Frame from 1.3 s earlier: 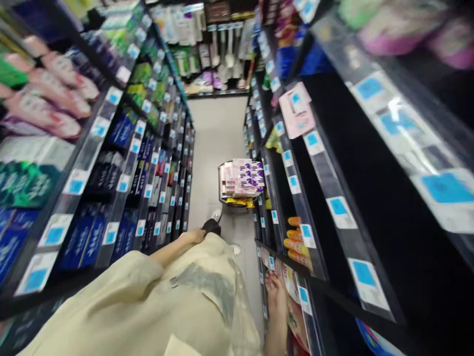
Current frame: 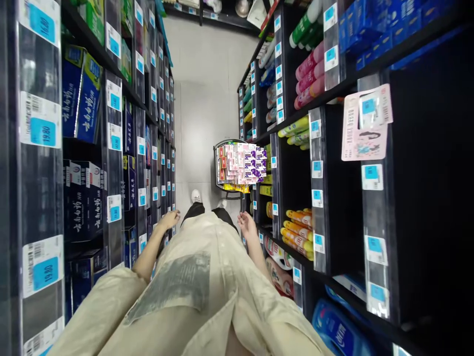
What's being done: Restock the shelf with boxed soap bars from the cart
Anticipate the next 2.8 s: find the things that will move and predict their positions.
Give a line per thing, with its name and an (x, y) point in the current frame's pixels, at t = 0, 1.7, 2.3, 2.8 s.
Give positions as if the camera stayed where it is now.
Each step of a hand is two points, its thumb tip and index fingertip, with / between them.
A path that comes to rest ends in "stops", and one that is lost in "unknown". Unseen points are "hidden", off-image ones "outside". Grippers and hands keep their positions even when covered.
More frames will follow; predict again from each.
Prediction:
red boxed soap bar: hidden (225, 172) (221, 179) (232, 200)
left hand: (178, 217)/(180, 215) (222, 171)/(225, 157) (220, 185)/(224, 174) (230, 204)/(237, 196)
right hand: (244, 212)/(245, 213) (233, 207)/(234, 211) (229, 200)/(229, 203) (226, 200)/(226, 203)

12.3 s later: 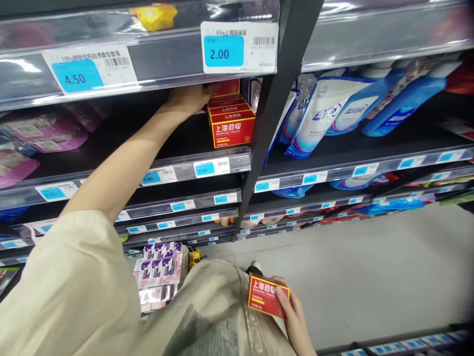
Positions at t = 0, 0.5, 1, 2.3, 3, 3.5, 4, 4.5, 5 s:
red boxed soap bar: (268, 298) (265, 289) (248, 271) (239, 274) (210, 99) (218, 96) (226, 94) hidden hidden
right hand: (277, 285)/(270, 283) (272, 277)/(267, 276) (253, 261)/(248, 260) (245, 286)/(245, 267) (244, 294)/(239, 292) (249, 294)/(245, 295) (252, 281)/(248, 283) (233, 273)/(235, 271) (187, 327)/(182, 318)

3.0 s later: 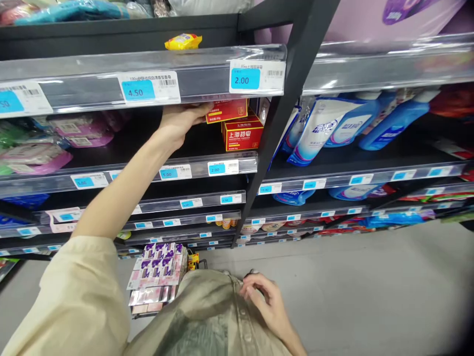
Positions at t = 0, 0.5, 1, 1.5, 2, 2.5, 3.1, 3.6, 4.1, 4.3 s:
red boxed soap bar: (227, 110) (232, 108) (237, 106) stops
right hand: (247, 285)/(241, 285) (251, 286)/(247, 288) (254, 275)/(250, 278) (235, 269)/(237, 268) (188, 321)/(183, 313) (180, 336)/(181, 332) (168, 322)/(171, 319) (159, 323)/(165, 319) (166, 307)/(170, 310) (166, 306)/(169, 309)

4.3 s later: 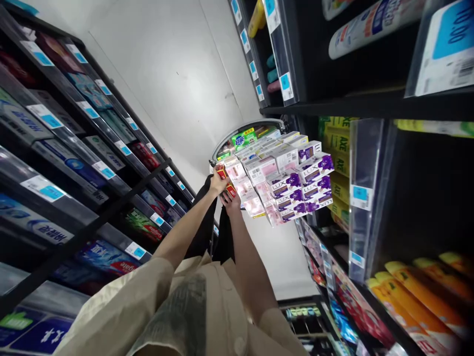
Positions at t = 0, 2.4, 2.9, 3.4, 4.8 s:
red boxed soap bar: (221, 173) hidden hidden outside outside
red boxed soap bar: (230, 190) hidden hidden outside outside

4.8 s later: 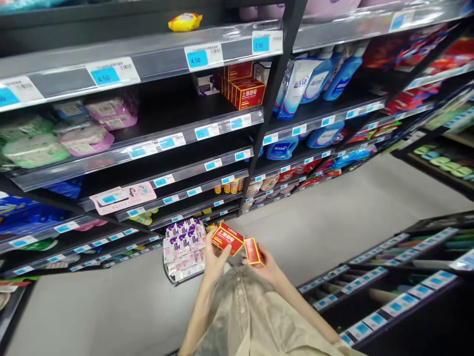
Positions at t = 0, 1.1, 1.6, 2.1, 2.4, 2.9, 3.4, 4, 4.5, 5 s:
red boxed soap bar: (227, 239) (236, 76) (243, 73) (251, 70) (251, 70) (251, 70) (251, 70) (251, 70) hidden hidden
red boxed soap bar: (253, 251) (276, 216) (277, 212) (276, 209) (272, 188) (266, 193) (232, 185) (237, 138) (241, 78) (240, 78)
left hand: (227, 244)/(215, 229) (241, 73)/(225, 62) unknown
right hand: (253, 243)/(248, 241) (279, 208)/(270, 208) (281, 205)/(271, 204) (278, 201)/(272, 200) (277, 183)/(274, 182) (268, 188)/(265, 185) (277, 187)/(271, 186) (274, 194)/(269, 195) (283, 193)/(279, 194) (288, 192)/(284, 194)

